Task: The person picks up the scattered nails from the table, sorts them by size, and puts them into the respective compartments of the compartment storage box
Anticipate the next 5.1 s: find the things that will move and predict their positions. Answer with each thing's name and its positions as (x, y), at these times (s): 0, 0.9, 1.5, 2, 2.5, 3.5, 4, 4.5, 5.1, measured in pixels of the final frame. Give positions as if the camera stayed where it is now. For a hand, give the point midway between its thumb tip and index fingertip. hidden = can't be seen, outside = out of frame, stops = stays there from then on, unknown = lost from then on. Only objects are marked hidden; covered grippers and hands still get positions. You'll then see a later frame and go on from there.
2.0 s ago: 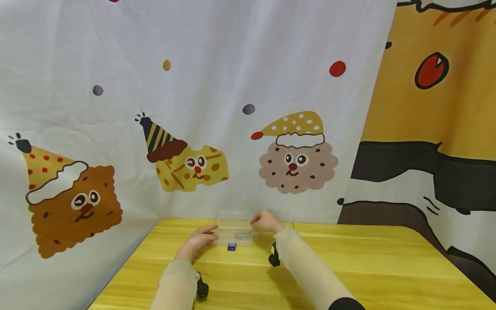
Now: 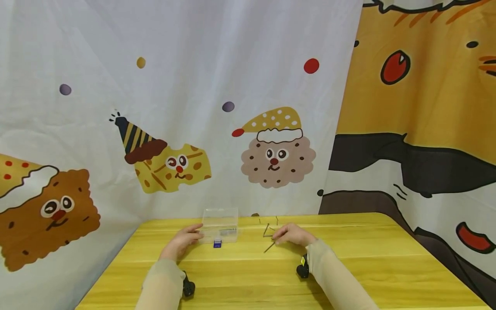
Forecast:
long metal nail: (269, 248) (270, 247) (268, 240) (269, 224) (266, 217) (252, 216) (241, 218) (231, 228) (228, 231)
right hand: (275, 241) (275, 243) (276, 241) (278, 226) (272, 215) (259, 215) (247, 218) (238, 225) (235, 230)

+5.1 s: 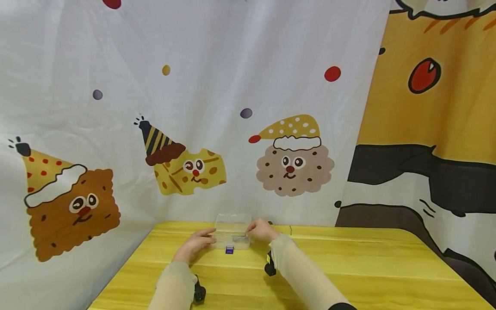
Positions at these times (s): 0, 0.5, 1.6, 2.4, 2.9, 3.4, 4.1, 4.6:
long metal nail: (284, 245) (284, 245) (284, 245) (284, 245) (284, 245) (283, 238) (284, 225) (280, 221)
right hand: (247, 236) (253, 232) (290, 238) (291, 247) (291, 247) (291, 241) (292, 226) (288, 221)

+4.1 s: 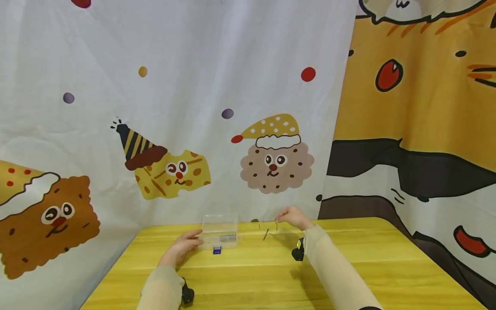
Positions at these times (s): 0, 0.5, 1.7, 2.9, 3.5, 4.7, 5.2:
long metal nail: (269, 221) (266, 218) (231, 228) (226, 235) hidden hidden hidden
right hand: (277, 222) (273, 218) (240, 228) (233, 234) (249, 222) (272, 226) (271, 228)

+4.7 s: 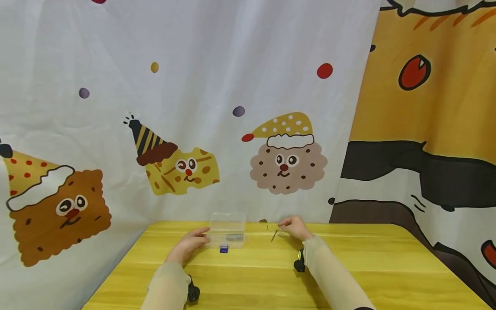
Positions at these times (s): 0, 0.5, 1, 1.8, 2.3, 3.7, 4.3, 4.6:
long metal nail: (274, 235) (274, 234) (274, 235) (271, 236) (272, 232) (261, 221) (247, 224) (241, 226)
right hand: (281, 228) (279, 230) (278, 233) (279, 234) (280, 232) (270, 220) (256, 223) (249, 225)

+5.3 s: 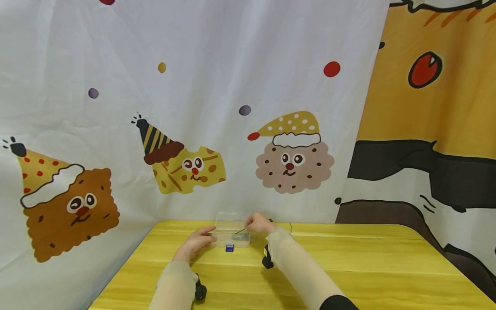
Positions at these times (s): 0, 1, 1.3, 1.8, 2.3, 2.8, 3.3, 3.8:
right hand: (246, 230) (247, 228) (258, 221) (280, 222) (288, 234) stops

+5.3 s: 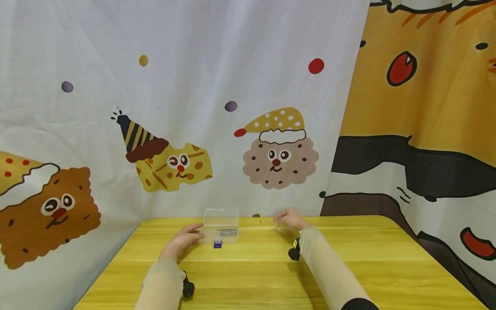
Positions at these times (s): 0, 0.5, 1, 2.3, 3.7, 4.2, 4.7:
short metal nail: (274, 222) (273, 212) (268, 211) (243, 219) (232, 230) hidden hidden
right hand: (277, 222) (275, 214) (270, 212) (245, 221) (232, 234) (232, 234) (255, 215)

